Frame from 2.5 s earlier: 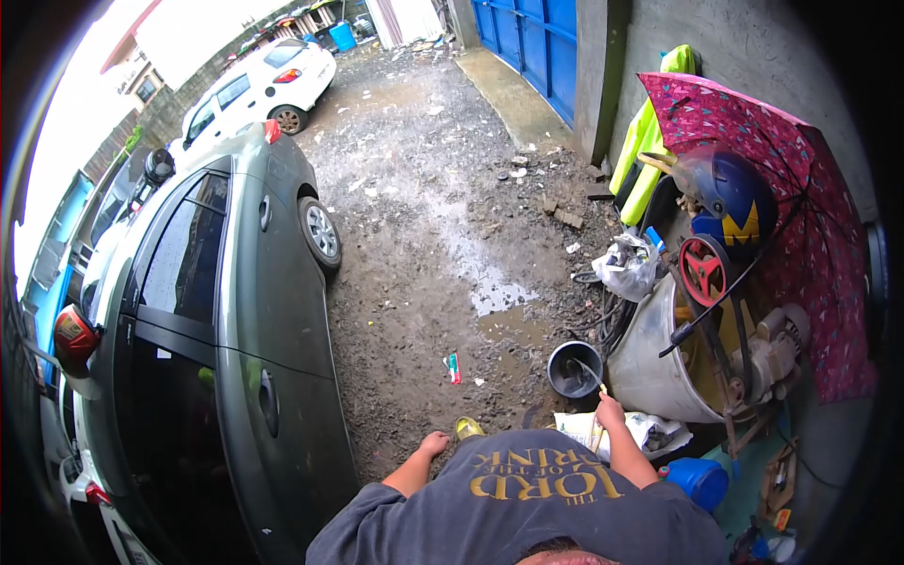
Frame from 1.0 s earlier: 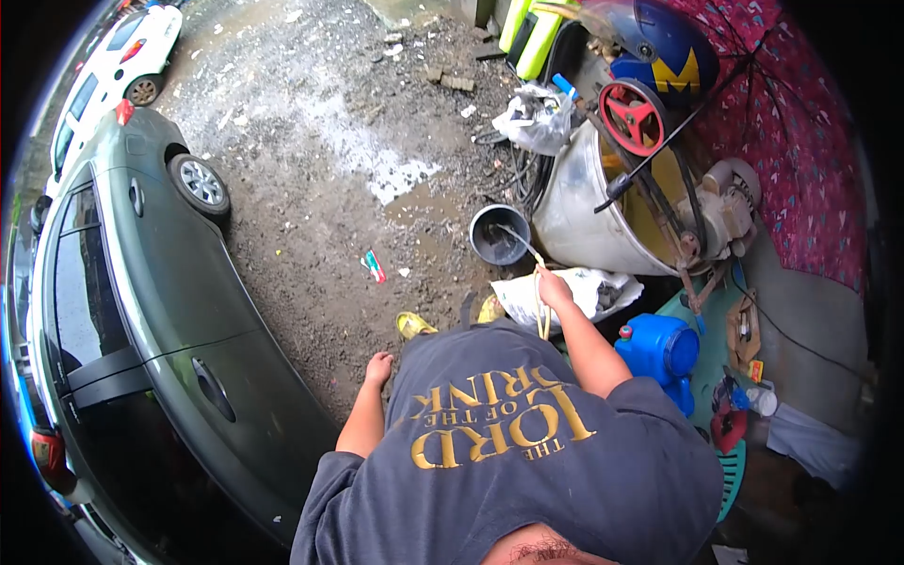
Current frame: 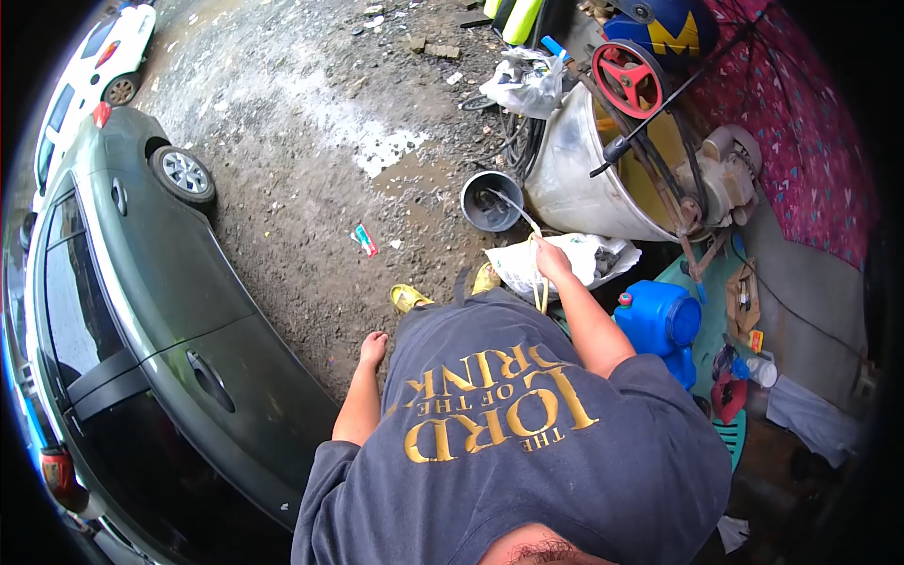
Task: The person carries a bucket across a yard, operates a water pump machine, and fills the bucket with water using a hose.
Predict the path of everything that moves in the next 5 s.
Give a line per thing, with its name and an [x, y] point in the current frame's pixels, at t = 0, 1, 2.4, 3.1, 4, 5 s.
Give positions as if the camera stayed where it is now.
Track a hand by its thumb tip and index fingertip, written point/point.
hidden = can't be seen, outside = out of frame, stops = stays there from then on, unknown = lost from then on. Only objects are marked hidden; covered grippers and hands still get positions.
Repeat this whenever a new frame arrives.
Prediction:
yellow garden hose: [540, 287] [554, 295] [485, 260] [489, 259] [542, 277] [514, 271]
left hand: [386, 336]/[384, 335] [385, 331]/[384, 328] [510, 218]/[507, 218] [509, 215]/[510, 205] [541, 217]/[533, 212] [534, 219]/[526, 216]
right hand: [541, 247]/[534, 237] [550, 245]/[548, 233] [547, 362]/[545, 365] [773, 281]/[774, 278] [723, 191]/[720, 189] [770, 238]/[769, 232]

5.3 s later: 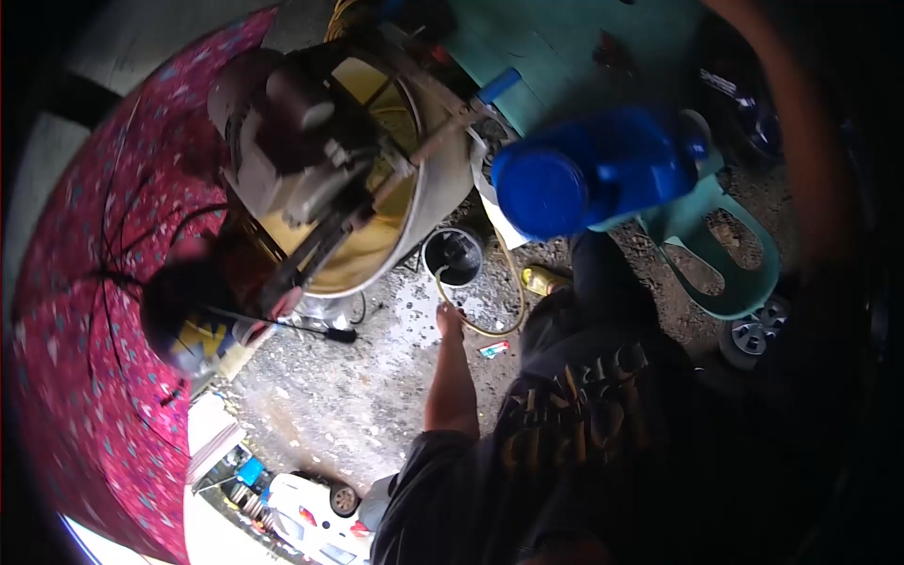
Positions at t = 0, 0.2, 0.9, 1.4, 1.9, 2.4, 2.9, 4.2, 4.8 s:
yellow garden hose: [489, 333] [491, 343] [494, 362] [498, 372] stops
left hand: [448, 300]/[450, 301] [452, 309]/[451, 306] [456, 330]/[455, 324] [460, 342]/[456, 335] [465, 344]/[457, 334] [469, 346]/[461, 337] [465, 344]/[459, 334] stops

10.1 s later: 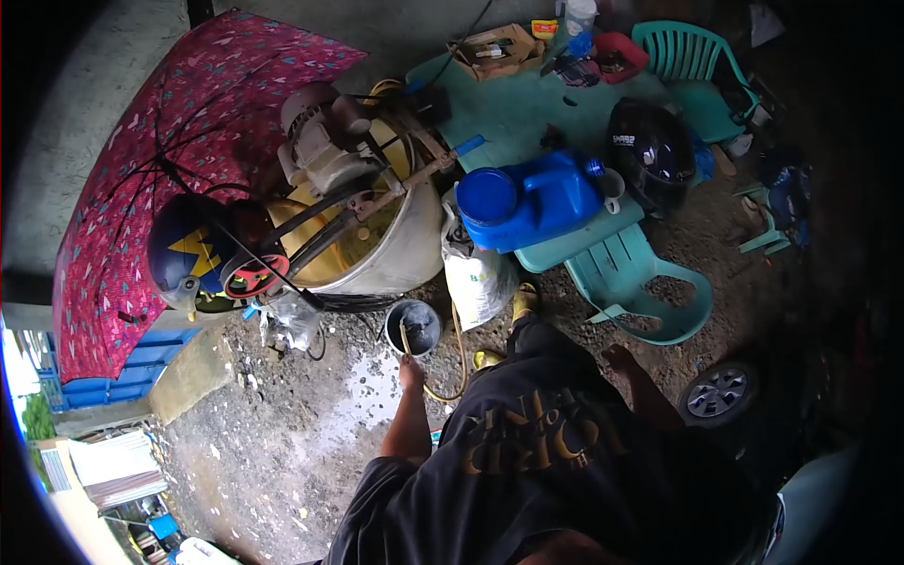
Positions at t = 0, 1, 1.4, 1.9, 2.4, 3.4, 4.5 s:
left hand: [410, 355]/[411, 352] [410, 356]/[410, 355] [412, 357]/[411, 354] [410, 366]/[402, 359] [414, 376]/[402, 361] [410, 379]/[402, 365] [413, 370]/[401, 359]
right hand: [603, 353]/[606, 355] [601, 361]/[603, 360] [601, 362]/[601, 363] [603, 366]/[601, 368] [601, 370]/[600, 371] [597, 375]/[595, 372] [595, 382]/[594, 377]

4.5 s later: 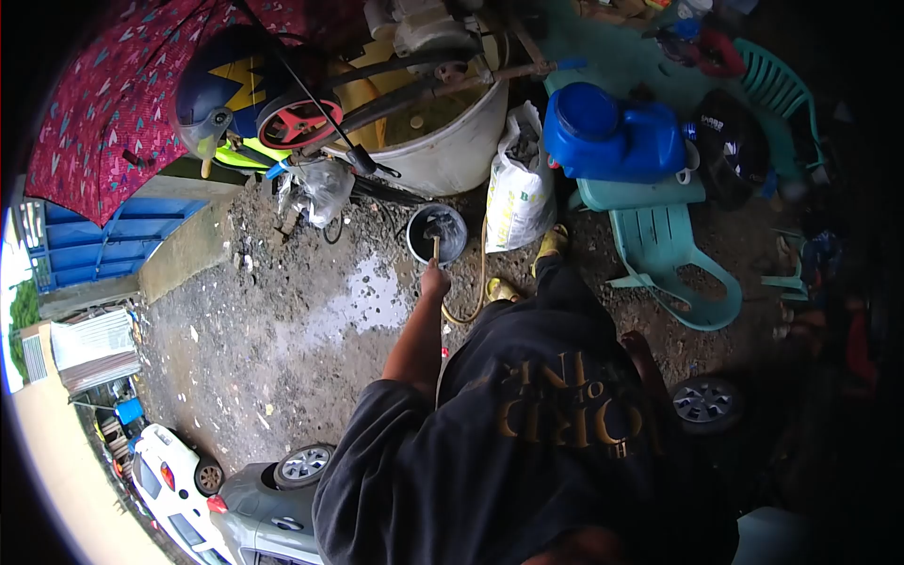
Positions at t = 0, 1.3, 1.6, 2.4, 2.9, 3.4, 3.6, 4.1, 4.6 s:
left hand: [442, 271]/[431, 257] [442, 256]/[434, 239] [444, 257]/[436, 241] [455, 256]/[447, 238] [452, 260]/[444, 243] [447, 259]/[440, 241] [444, 260]/[439, 242] [446, 265]/[439, 246] [444, 269]/[437, 249]

